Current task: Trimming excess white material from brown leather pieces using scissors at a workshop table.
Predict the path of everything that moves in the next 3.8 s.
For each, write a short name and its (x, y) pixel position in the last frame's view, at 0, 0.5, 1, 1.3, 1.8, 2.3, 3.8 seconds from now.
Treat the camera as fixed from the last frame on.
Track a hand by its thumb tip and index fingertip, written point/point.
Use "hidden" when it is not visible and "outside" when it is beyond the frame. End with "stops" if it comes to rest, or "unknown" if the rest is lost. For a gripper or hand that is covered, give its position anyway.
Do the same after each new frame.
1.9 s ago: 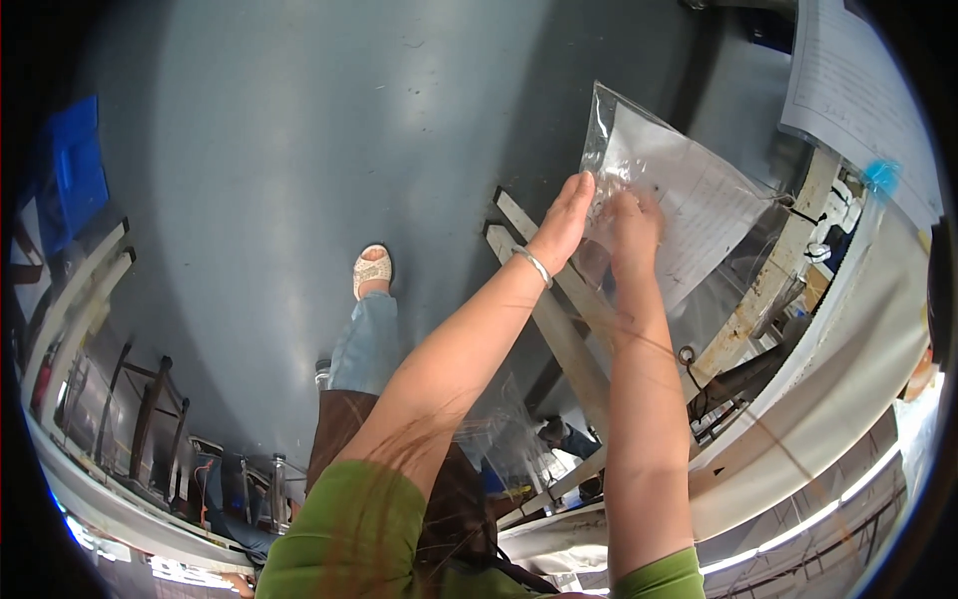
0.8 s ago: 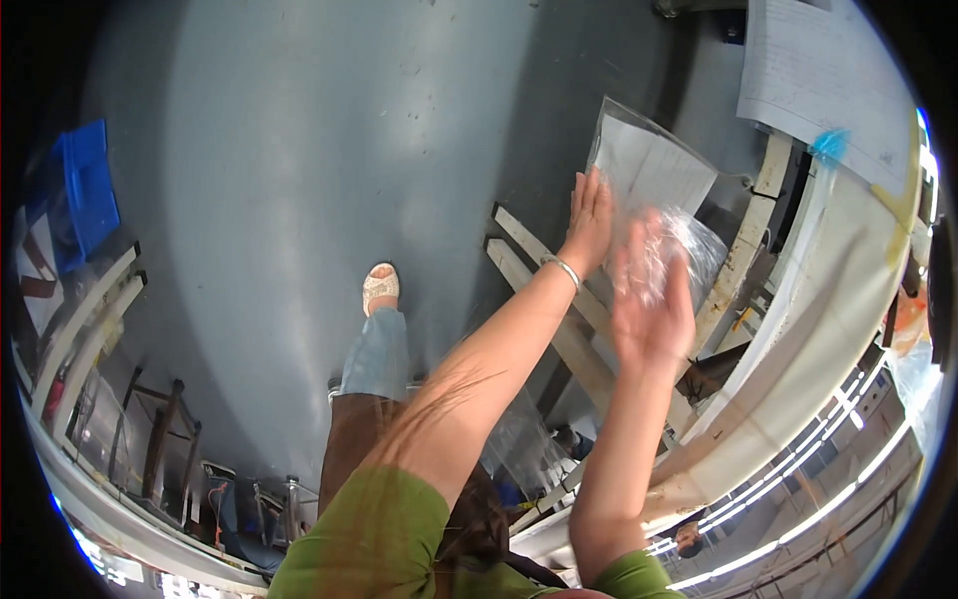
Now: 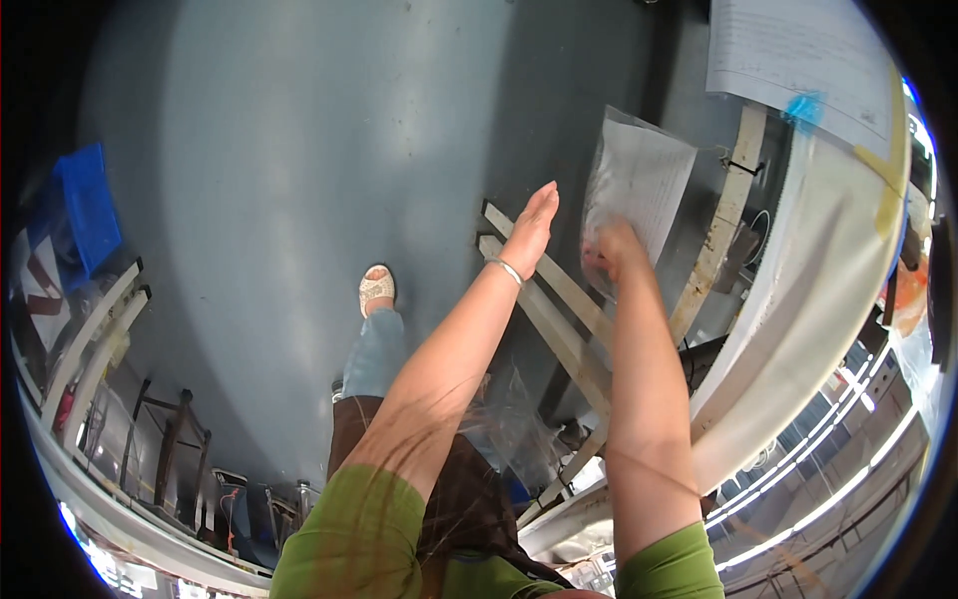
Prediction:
clear plastic bag with papers: (636, 187) (631, 179) (640, 186) (642, 180) (637, 186) (622, 184) (635, 212)
left hand: (560, 193)/(558, 185) (580, 178)/(580, 178) (576, 189)/(575, 178) (579, 167)/(567, 150) (562, 113)/(584, 116) (548, 125)/(559, 125) (484, 309)/(489, 294)
right hand: (603, 223)/(596, 221) (577, 201)/(568, 205) (574, 191)/(580, 180) (596, 168)/(600, 160) (585, 150)/(586, 132) (563, 186)/(547, 185) (471, 449)/(463, 441)

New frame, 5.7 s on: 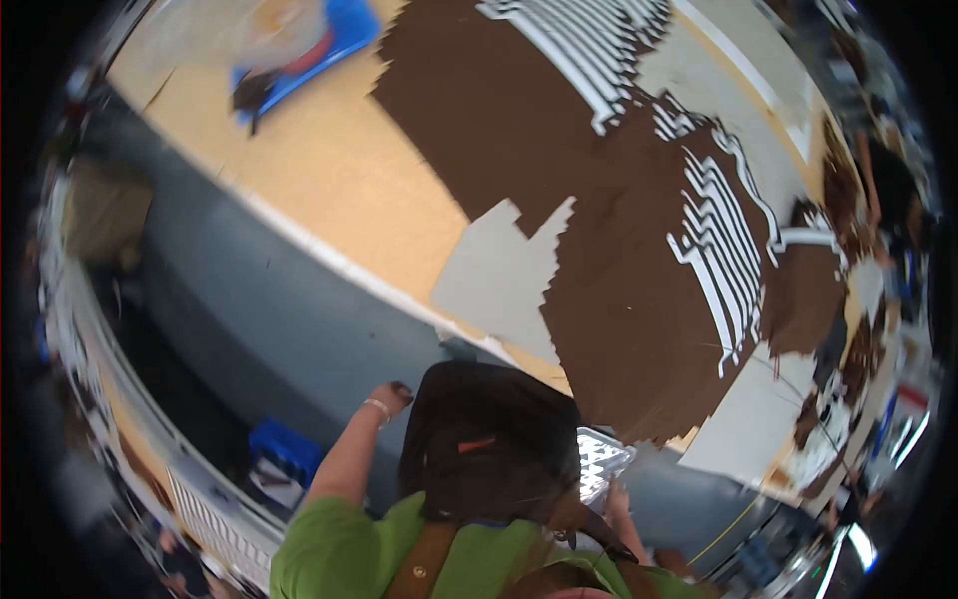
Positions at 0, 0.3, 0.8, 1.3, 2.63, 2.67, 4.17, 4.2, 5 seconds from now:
small transparent plastic sheet: (602, 464) hidden hidden hidden hidden hidden (629, 482) (627, 485) (655, 513)
left hand: (412, 396)/(408, 392) (483, 391)/(477, 385) (471, 426)/(469, 421) (481, 410)/(481, 403) (495, 413)/(483, 396) (496, 415)/(483, 396) (701, 431)/(711, 430) (700, 431)/(710, 430) (677, 406)/(689, 404)
right hand: (604, 490)/(612, 477) (662, 469)/(662, 459) (673, 440)/(672, 430) (675, 420)/(673, 412) (662, 411)/(660, 409) (663, 413)/(661, 411) (635, 494)/(626, 492) (631, 497)/(621, 494) (666, 503)/(647, 507)

